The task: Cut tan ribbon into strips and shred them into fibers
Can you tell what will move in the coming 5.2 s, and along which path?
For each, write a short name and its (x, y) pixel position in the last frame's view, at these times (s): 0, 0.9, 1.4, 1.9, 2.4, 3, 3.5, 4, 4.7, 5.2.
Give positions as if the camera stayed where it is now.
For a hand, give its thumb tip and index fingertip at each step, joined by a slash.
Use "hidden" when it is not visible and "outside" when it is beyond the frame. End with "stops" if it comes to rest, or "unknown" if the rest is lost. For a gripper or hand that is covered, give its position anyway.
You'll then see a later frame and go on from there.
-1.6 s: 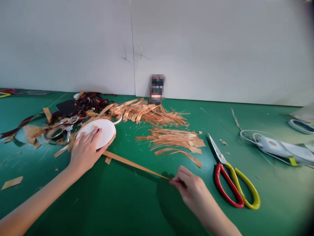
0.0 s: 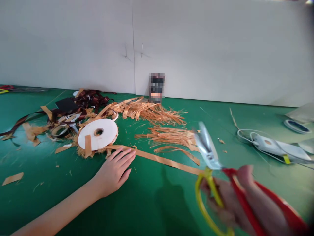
scissors with red and yellow handles: (226, 180) (151, 197) (149, 195) (187, 162) (213, 135) (202, 106) stops
tan ribbon strip: (172, 164) (172, 164) (172, 164) (172, 164) (174, 163) (168, 140) (179, 130) (184, 131) (172, 129) (166, 129)
left hand: (129, 168)/(138, 156) (127, 167)/(135, 158) (125, 167)/(133, 160) (121, 156)/(120, 159) (146, 153)/(144, 157) (164, 128)/(171, 120) (171, 115)/(170, 117) (130, 112)/(138, 112) (168, 118)/(167, 131) (172, 109)/(172, 117)
right hand: (234, 163)/(210, 185) (150, 181)/(146, 224) (135, 201)/(131, 202) (173, 162)/(187, 171) (204, 136)/(210, 136) (181, 117)/(181, 118) (167, 114)/(168, 127) (169, 118)/(174, 131) (168, 114)/(168, 123) (178, 104)/(176, 113)

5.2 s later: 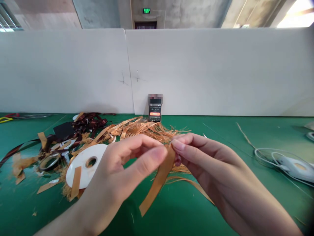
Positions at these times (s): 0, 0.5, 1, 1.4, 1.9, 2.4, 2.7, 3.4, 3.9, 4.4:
tan ribbon strip: (159, 178) (166, 171) (167, 172) (168, 173) (167, 174) (167, 171) (167, 173) (168, 176) (163, 182) (162, 184)
left hand: (166, 147)/(168, 156) (170, 157)/(165, 167) (172, 157)/(164, 170) (172, 158)/(163, 171) (173, 158)/(166, 169) (174, 157)/(167, 169) (174, 158)/(166, 171) (175, 159)/(167, 173) (175, 159)/(166, 174) (174, 158)/(166, 171)
right hand: (174, 141)/(172, 150) (178, 139)/(182, 132) (180, 137)/(187, 128) (190, 128)/(194, 120) (175, 144)/(183, 123) (173, 147)/(181, 129) (178, 139)/(181, 122) (195, 128)/(202, 114) (192, 127)/(197, 115) (176, 149)/(181, 125)

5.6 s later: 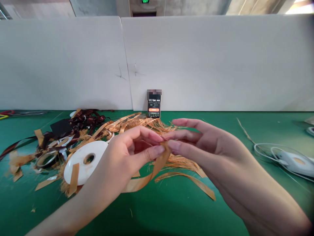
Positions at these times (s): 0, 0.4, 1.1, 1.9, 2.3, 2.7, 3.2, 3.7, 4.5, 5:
tan ribbon strip: (151, 176) (160, 170) (155, 185) (161, 150) (156, 150) (159, 151) (160, 148) (171, 135) (164, 151) (165, 152)
left hand: (167, 146)/(162, 145) (169, 150)/(162, 135) (171, 157)/(168, 144) (155, 147)/(165, 146) (162, 148)/(163, 146) (167, 151)/(165, 149) (165, 151)/(159, 148) (168, 140)/(168, 138) (168, 129)/(164, 127) (164, 123)/(163, 118)
right hand: (168, 139)/(172, 123) (172, 134)/(174, 125) (197, 121)/(214, 123) (167, 154)/(175, 159) (204, 113)/(192, 121) (180, 132)/(174, 139) (201, 117)/(206, 134) (176, 140)/(171, 136) (178, 138)/(179, 150) (182, 142)/(186, 157)

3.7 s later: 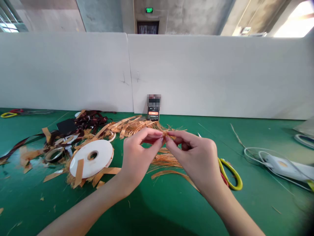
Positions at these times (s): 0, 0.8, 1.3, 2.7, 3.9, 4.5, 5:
tan ribbon strip: (165, 134) (159, 146) (159, 147) (164, 151) (166, 147) (169, 138) (169, 138)
left hand: (162, 139)/(162, 137) (162, 129)/(159, 127) (159, 124)/(159, 120) (171, 149)/(167, 136) (168, 145)/(169, 138) (159, 147)/(172, 144) (162, 144)/(170, 140)
right hand: (169, 138)/(165, 135) (171, 137)/(170, 146) (172, 139)/(175, 151) (194, 121)/(192, 128) (190, 130)/(187, 118) (172, 141)/(162, 143) (172, 141)/(163, 139)

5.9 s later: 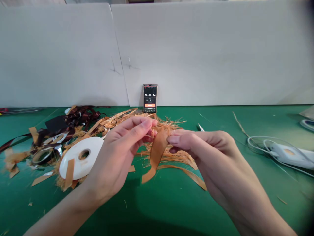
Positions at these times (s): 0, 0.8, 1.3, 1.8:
tan ribbon strip: (157, 151) (158, 154) (154, 152) (155, 158)
left hand: (148, 120)/(155, 126) (164, 134)/(158, 126) (160, 130)/(154, 125) (168, 138)/(158, 123)
right hand: (171, 135)/(171, 156) (172, 139)/(170, 156) (160, 135)/(168, 124) (166, 130)/(172, 116)

